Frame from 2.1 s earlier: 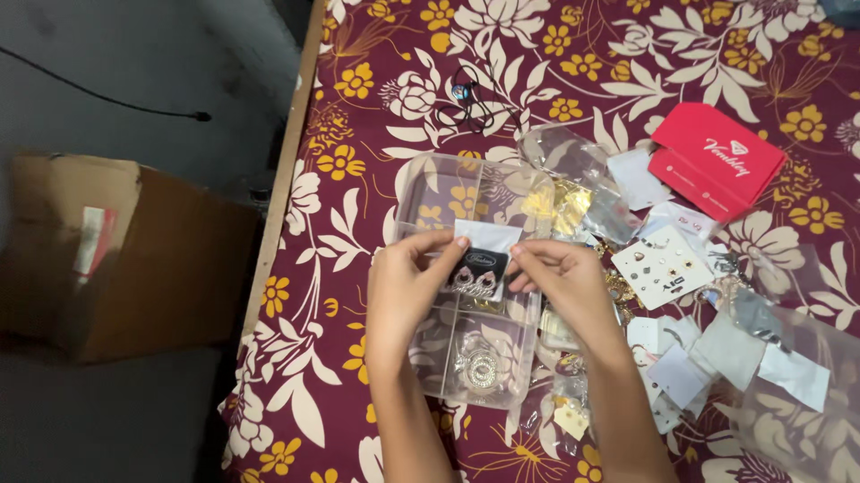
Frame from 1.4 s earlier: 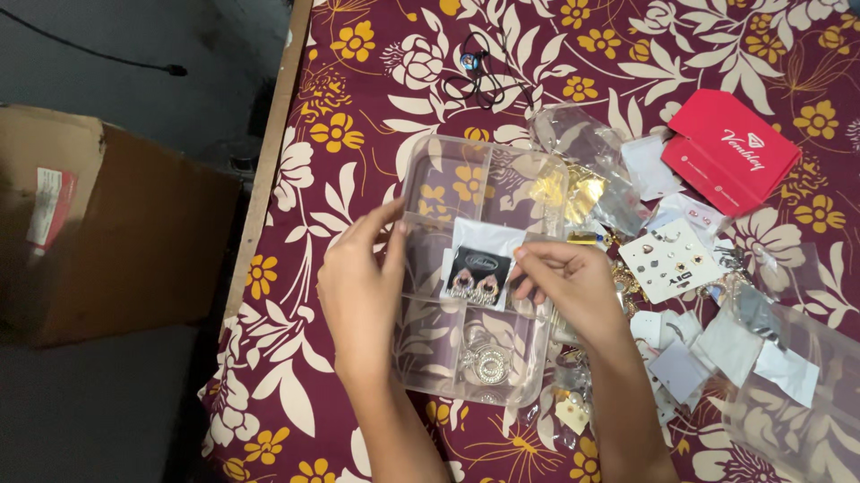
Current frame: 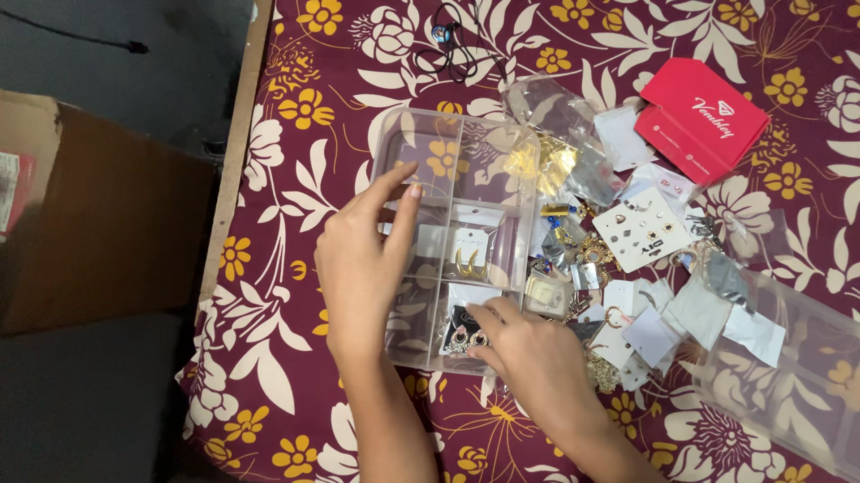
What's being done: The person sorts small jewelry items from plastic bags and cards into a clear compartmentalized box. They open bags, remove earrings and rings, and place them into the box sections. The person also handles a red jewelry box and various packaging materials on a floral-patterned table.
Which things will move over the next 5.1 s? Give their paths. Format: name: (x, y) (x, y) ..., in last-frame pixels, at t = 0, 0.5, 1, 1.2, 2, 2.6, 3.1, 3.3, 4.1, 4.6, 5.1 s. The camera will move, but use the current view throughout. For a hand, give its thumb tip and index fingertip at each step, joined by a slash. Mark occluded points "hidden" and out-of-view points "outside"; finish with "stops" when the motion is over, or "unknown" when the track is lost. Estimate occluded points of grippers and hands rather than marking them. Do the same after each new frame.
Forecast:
clear compartment box: (450, 243) (451, 245) (449, 244) (456, 244) (425, 235) (434, 243) stops
small clear plastic bag: hidden hidden hidden hidden hidden hidden (603, 239) (588, 246) (611, 241) (629, 242) (671, 233)
left hand: (414, 188)/(408, 166) (420, 191)/(415, 169) (419, 192)/(413, 170) (432, 193)/(426, 168) (510, 249)/(490, 253) (558, 208)/(524, 177) (585, 235)/(565, 229) (576, 258)/(554, 242) (614, 213)/(594, 233) (625, 238)/(605, 222) (632, 238)/(615, 233)
right hand: (473, 353)/(474, 307) (468, 358)/(455, 324) (525, 337)/(521, 276) (507, 355)/(503, 291) (703, 243)/(704, 225) (639, 270)/(635, 250) (613, 281)/(605, 262) (648, 251)/(638, 235) (595, 261)/(598, 231) (633, 227)/(625, 219) (682, 213)/(678, 207)

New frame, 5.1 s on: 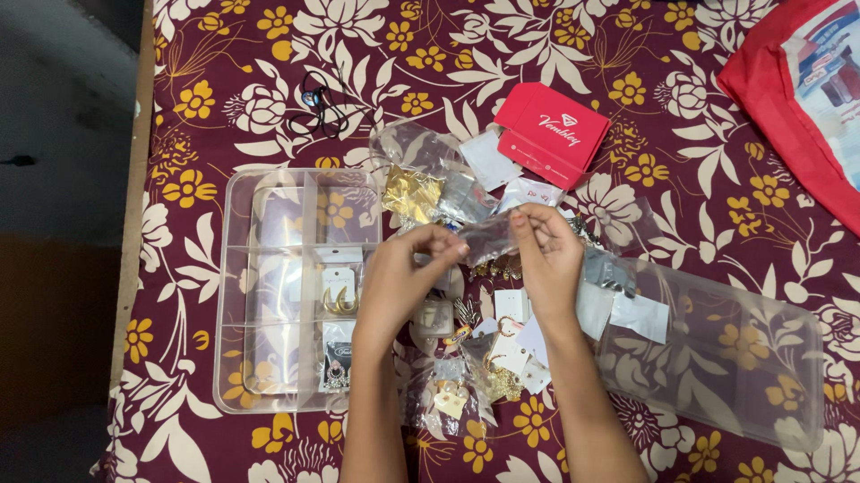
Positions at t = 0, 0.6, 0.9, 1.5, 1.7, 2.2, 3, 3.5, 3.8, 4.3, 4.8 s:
small clear plastic bag: (488, 240) (483, 226) (446, 219) (435, 249) stops
white card of stud earrings: (512, 233) (512, 233) (512, 233) (512, 233) (512, 233) (524, 232) (514, 239) (466, 219) (457, 217) stops
white plastic pouch: (594, 309) (594, 309) (594, 309) (594, 309) (594, 309) (594, 309) (594, 309) (606, 312) (620, 315) (647, 309) (647, 309)
left hand: (465, 250)/(457, 248) (443, 223)/(440, 220) (417, 216)/(412, 217) (403, 224)/(397, 206) (425, 222)/(416, 212) (493, 245)/(482, 230) (499, 240)/(483, 229) (458, 221)/(437, 192) (539, 322)/(524, 284) (523, 356)/(523, 333) (507, 303)/(493, 283)
right hand: (517, 218)/(516, 212) (524, 213)/(520, 207) (508, 265)/(506, 257) (542, 315)/(539, 301) (531, 306)/(529, 297) (563, 255)/(564, 246) (553, 243)/(547, 224) (546, 319)/(540, 291) (582, 321)/(579, 279) (606, 261)/(603, 253) (566, 240)/(583, 209)

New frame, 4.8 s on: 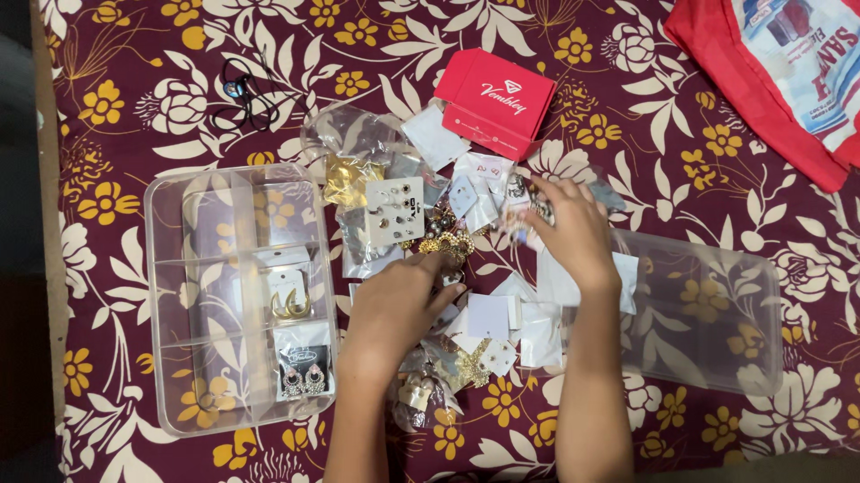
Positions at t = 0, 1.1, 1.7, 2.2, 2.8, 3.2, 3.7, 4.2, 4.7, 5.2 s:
white Vembley card of hoop earrings: (523, 205) (501, 233) (449, 218) (454, 223) (429, 200) (435, 203) (443, 207) stops
left hand: (459, 287)/(445, 267) (492, 252)/(476, 243) (421, 217)/(416, 219) (424, 220)/(425, 222) (393, 206)/(406, 203) (402, 210)/(408, 202) (413, 214)/(419, 205) (410, 210)/(423, 205) (408, 209)/(417, 201) (409, 208)/(418, 200)
right hand: (520, 215)/(534, 182) (511, 241)/(506, 228) (480, 219)/(471, 195) (492, 208)/(493, 202) (497, 204)/(495, 178) (471, 217)/(486, 183) (477, 207)/(481, 196) (482, 211)/(482, 206) (471, 219)/(481, 207) (474, 211)/(477, 194)

